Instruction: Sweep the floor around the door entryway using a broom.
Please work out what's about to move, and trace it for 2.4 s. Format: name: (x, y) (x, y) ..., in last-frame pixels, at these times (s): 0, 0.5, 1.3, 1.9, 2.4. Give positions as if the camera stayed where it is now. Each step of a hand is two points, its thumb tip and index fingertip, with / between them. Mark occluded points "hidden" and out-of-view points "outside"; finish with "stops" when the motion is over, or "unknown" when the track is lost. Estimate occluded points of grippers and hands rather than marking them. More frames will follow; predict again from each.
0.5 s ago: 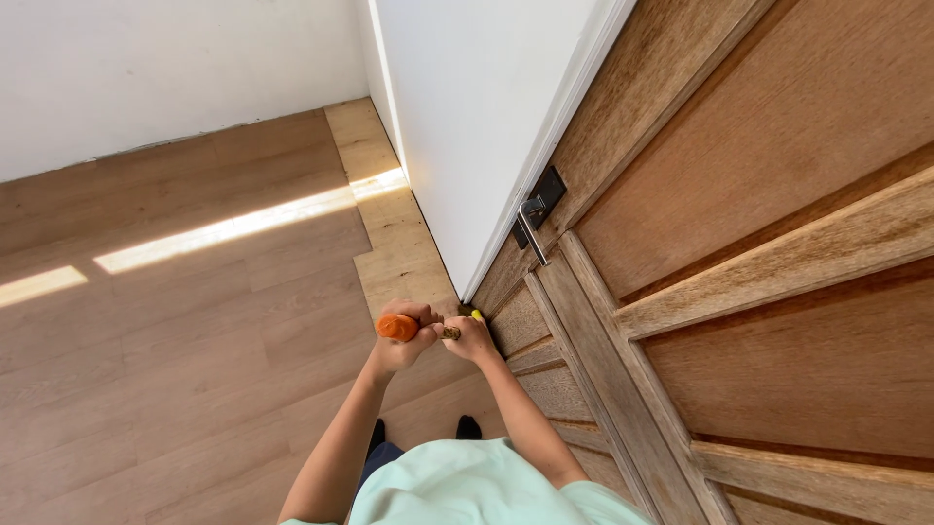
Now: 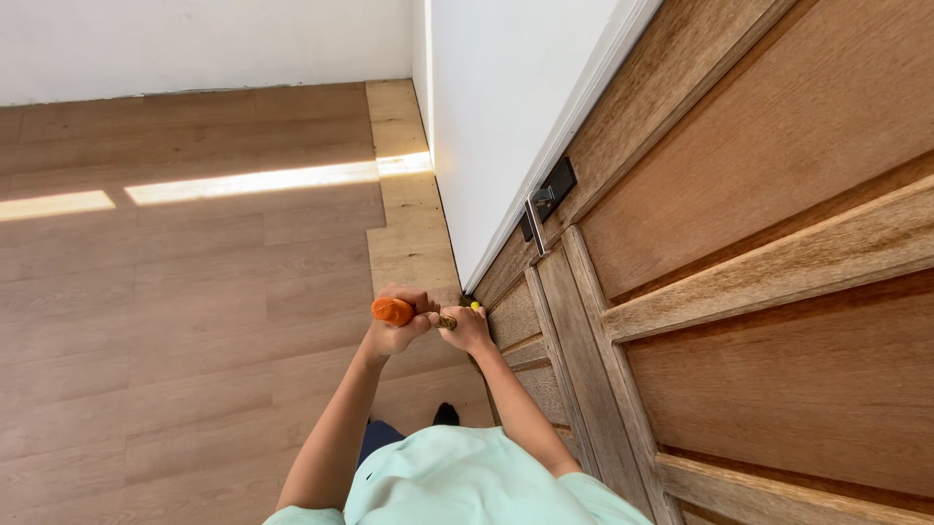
yellow broom with orange grip: (444, 321) (340, 354) (264, 382) (280, 346) (308, 319)
left hand: (433, 316)/(407, 324) (338, 368)/(306, 374) (229, 377)/(207, 403) (256, 348)/(240, 376) (234, 359)/(226, 384)
right hand: (438, 320)/(446, 326) (341, 345)/(350, 342) (365, 325)/(367, 297) (512, 216)/(521, 215) (510, 216)/(516, 216)

